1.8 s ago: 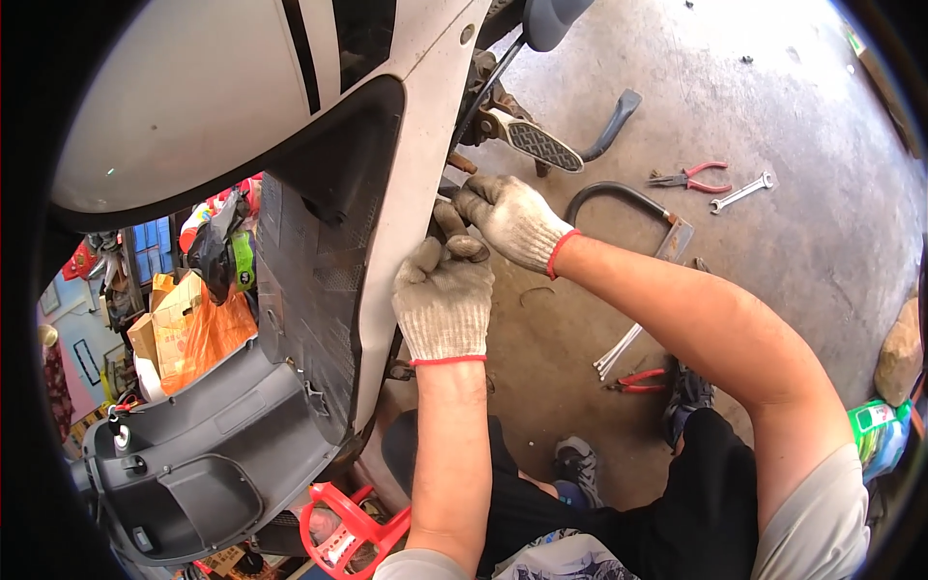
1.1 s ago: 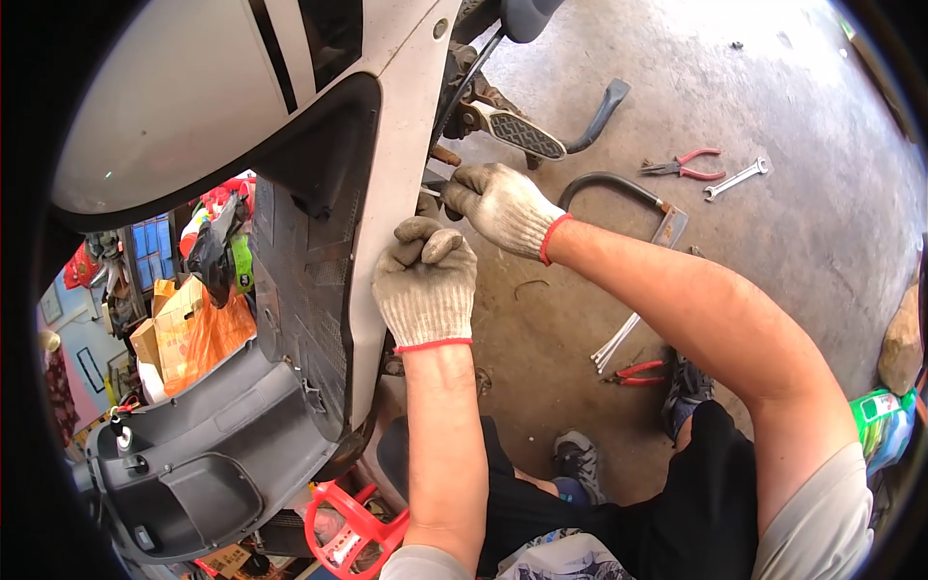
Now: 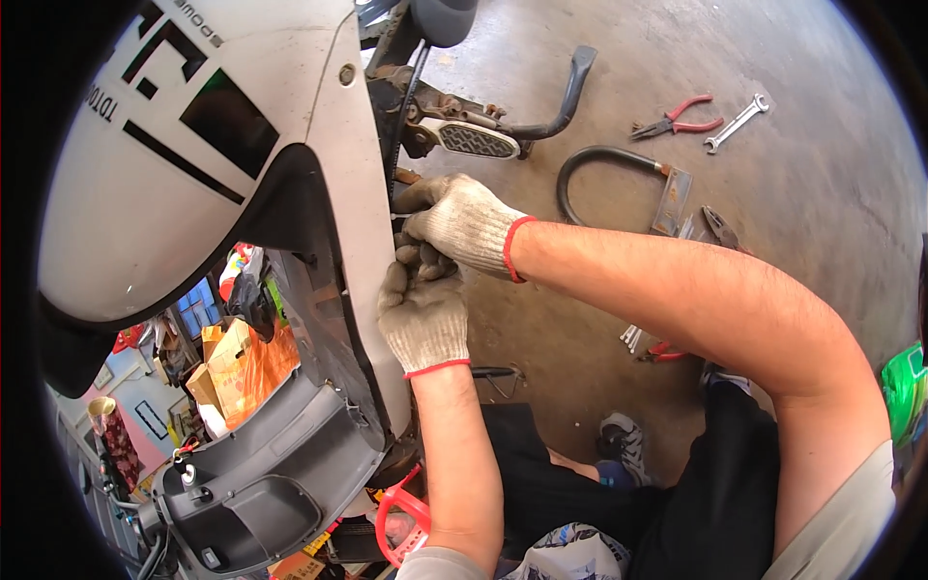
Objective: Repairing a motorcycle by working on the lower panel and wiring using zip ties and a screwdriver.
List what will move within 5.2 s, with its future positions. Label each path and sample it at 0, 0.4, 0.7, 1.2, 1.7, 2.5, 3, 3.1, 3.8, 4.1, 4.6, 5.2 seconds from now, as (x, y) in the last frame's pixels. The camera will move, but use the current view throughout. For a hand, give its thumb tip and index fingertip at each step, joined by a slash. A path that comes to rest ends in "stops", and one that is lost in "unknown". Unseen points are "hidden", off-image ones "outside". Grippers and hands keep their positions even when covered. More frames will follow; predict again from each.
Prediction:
white zip tie: (400, 216) (407, 219) (415, 219) (416, 215) (449, 215) (449, 215) (449, 215) (449, 215) (449, 215) (449, 215) (449, 215) (466, 245)
combination pliers with orange-red handles: (722, 232) (722, 232) (722, 232) (722, 232) (719, 230) (715, 227) (733, 181) (724, 225) stops
small red-handled side cutters: (660, 352) (660, 352) (660, 352) (660, 352) (660, 352) (660, 352) (660, 352) (660, 352) (653, 337) (626, 335) (521, 261) (412, 215)
left hand: (394, 264)/(396, 250) (397, 265)/(398, 246) (398, 264)/(395, 246) (401, 262)/(396, 238) (396, 253)/(387, 232) (415, 222)/(410, 197) (431, 231)/(432, 210) (445, 233)/(445, 215) (440, 232)/(441, 216) (422, 216)/(430, 203) (496, 245)/(499, 228) (417, 219)/(431, 209)
right hand: (412, 228)/(399, 220) (433, 219)/(430, 222) (440, 221)/(440, 218) (439, 213)/(445, 211) (493, 199)/(478, 181) (724, 233)/(740, 220) (731, 187)/(737, 172) (699, 222)/(695, 205) (659, 342)/(666, 335) (644, 348)/(649, 332) (543, 268)/(556, 276) (490, 191)/(460, 172)

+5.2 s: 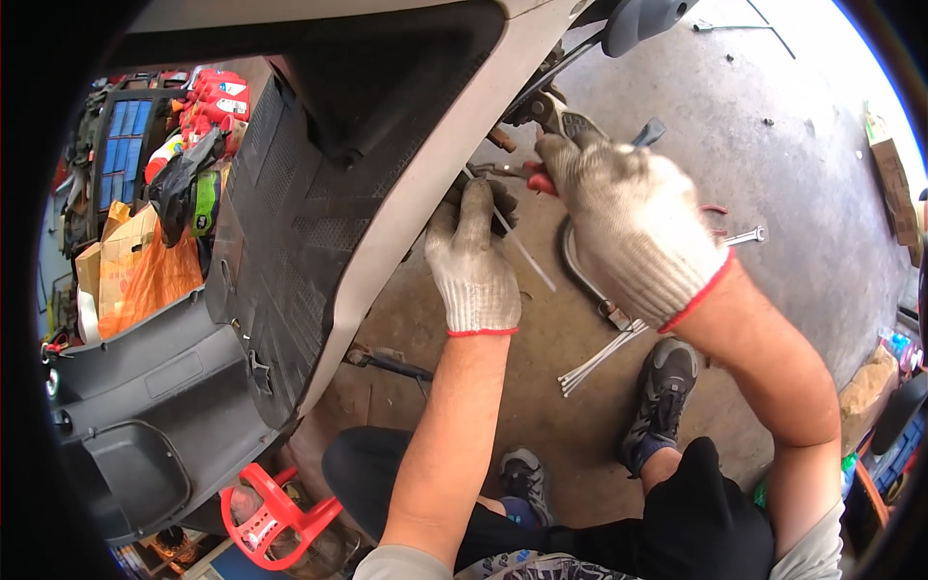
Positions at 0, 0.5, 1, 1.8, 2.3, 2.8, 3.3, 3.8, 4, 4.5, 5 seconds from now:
white zip tie: (512, 235) (516, 241) (530, 244) (530, 250) (521, 255) (520, 255) (547, 309) hidden hidden hidden hidden
small red-handled side cutters: (531, 175) (525, 153) (517, 158) (520, 156) (519, 159) (526, 157) (570, 241) (602, 377) stops
left hand: (475, 182)/(490, 179) (477, 185)/(493, 177) (482, 182)/(493, 167) (484, 183)/(488, 168) (479, 185)/(493, 175) (479, 182)/(495, 176) (527, 249)/(515, 241) (438, 199)/(465, 168) (446, 189)/(468, 164) (454, 188)/(471, 173) (439, 271)/(452, 259)
right hand: (582, 197)/(556, 163) (586, 163)/(568, 139) (573, 161)/(559, 149) (571, 151)/(555, 138) (564, 164)/(553, 145) (561, 157)/(552, 145) (575, 259)/(590, 251) (559, 315)/(561, 295) (546, 263)/(545, 246) (571, 269)/(561, 257) (490, 278)/(479, 275)

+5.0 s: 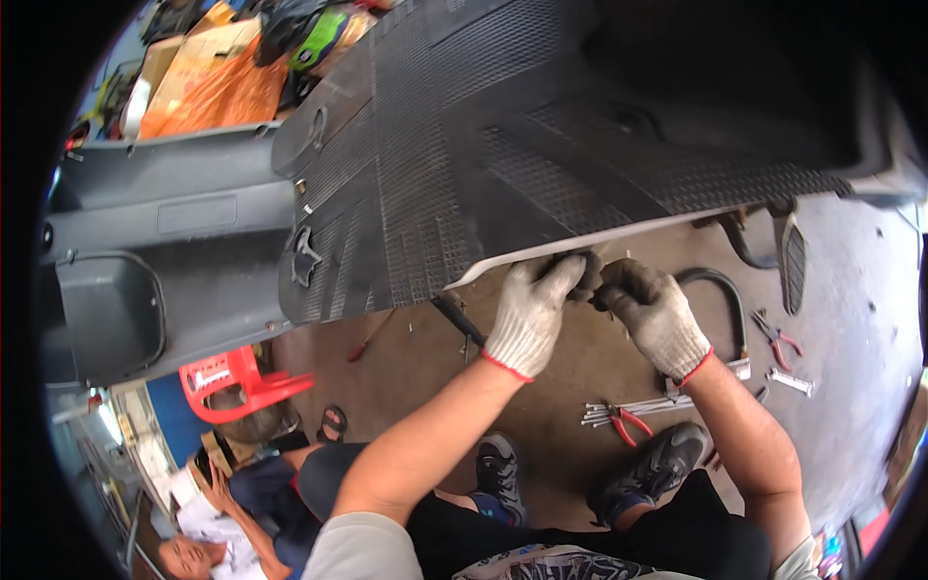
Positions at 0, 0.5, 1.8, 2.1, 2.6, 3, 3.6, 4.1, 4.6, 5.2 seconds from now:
left hand: (575, 263)/(589, 256) (369, 329)/(380, 315) (370, 309)/(381, 281) (368, 328)/(377, 302) (383, 301)/(395, 285) (388, 318)/(384, 285) (395, 337)/(387, 278) (384, 346)/(376, 296) (380, 323)/(383, 285) (370, 325)/(379, 291)
right hand: (609, 294)/(598, 282) (513, 266)/(495, 249) (481, 277)/(472, 260) (533, 267)/(523, 254) (511, 279)/(515, 268) (508, 278)/(511, 263) (507, 285)/(508, 267) (500, 279)/(511, 272) (506, 268)/(510, 260) (476, 253)/(474, 242)

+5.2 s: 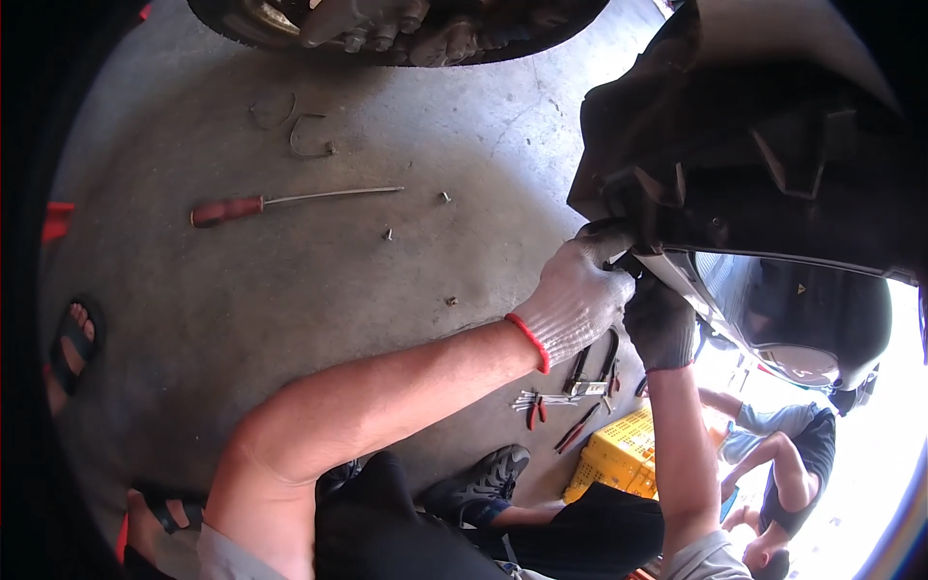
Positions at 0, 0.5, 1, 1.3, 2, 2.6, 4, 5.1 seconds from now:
white zip tie: hidden hidden hidden hidden hidden (534, 377) (597, 391) (611, 338)
left hand: (625, 280)/(638, 253) (604, 272)/(616, 240) (588, 256)/(598, 239) (601, 237)/(620, 230) (591, 235)/(605, 215) (567, 249)/(584, 230) (622, 299)/(628, 304) (626, 280)/(636, 280)
right hand: (658, 277)/(649, 263) (653, 291)/(651, 276) (642, 351)/(633, 341) (632, 378)/(626, 372) (546, 407)/(548, 395) (547, 400)/(548, 393) (609, 390)/(590, 371) (620, 367)/(597, 350)

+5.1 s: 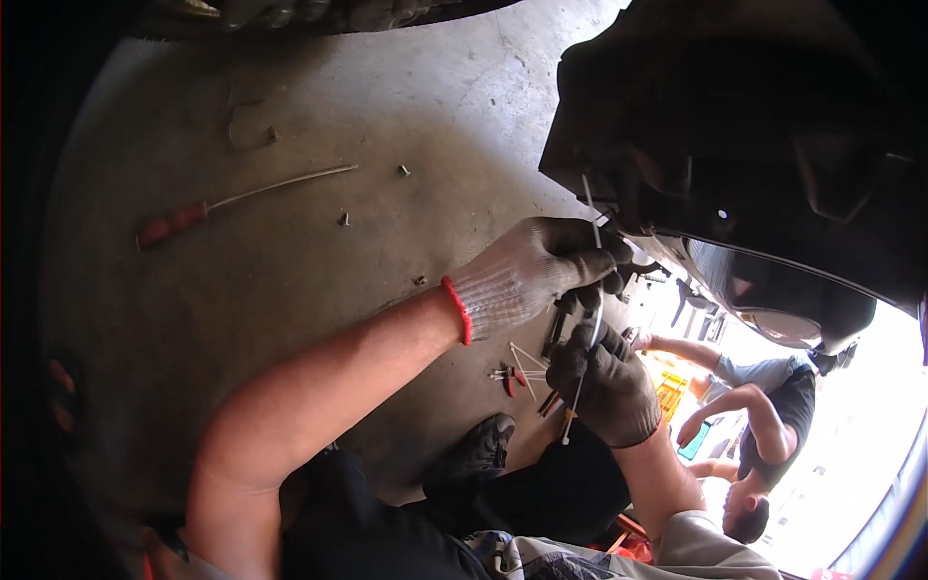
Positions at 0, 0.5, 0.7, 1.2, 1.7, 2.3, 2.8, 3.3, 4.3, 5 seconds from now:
white zip tie: (597, 322) (614, 335) (586, 361) (578, 379) (599, 391) (647, 350) (700, 333) (669, 319) (617, 268) (608, 231)
left hand: (613, 261)/(621, 258) (598, 242)/(601, 250) (567, 223)/(580, 218) (570, 225)/(587, 208) (575, 196)/(599, 182) (585, 196)/(602, 192) (606, 203)/(630, 193) (622, 221)/(633, 220) (614, 214)/(629, 197) (589, 209)/(580, 207)
right hand: (609, 354)/(583, 334) (584, 369)/(569, 358) (572, 384)/(555, 366) (609, 353)/(572, 351) (634, 358)/(590, 349) (678, 298)/(650, 282) (691, 288)/(680, 280) (684, 270)/(672, 282) (606, 276)/(586, 277) (581, 244)/(572, 244)

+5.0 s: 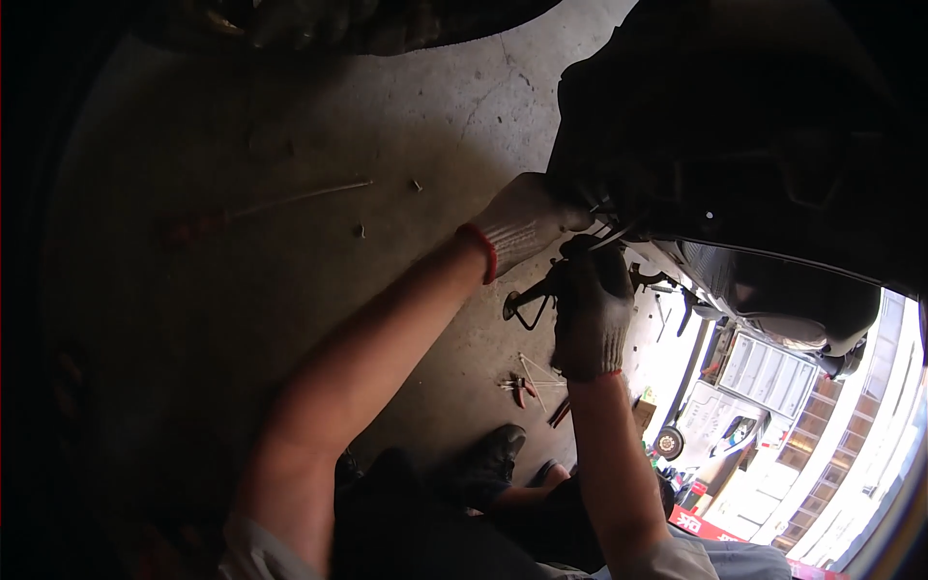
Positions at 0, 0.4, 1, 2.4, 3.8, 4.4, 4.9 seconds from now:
left hand: (591, 219)/(582, 218) (580, 224)/(572, 238) (602, 210)/(584, 228) (595, 223)/(573, 239) (585, 232)/(579, 243) (584, 231)/(582, 231) (594, 248)/(581, 255)
right hand: (583, 252)/(575, 253) (584, 251)/(582, 253) (591, 262)/(584, 254) (586, 250)/(589, 245) (583, 248)/(590, 247) (579, 250)/(554, 260) (546, 288)/(548, 279)

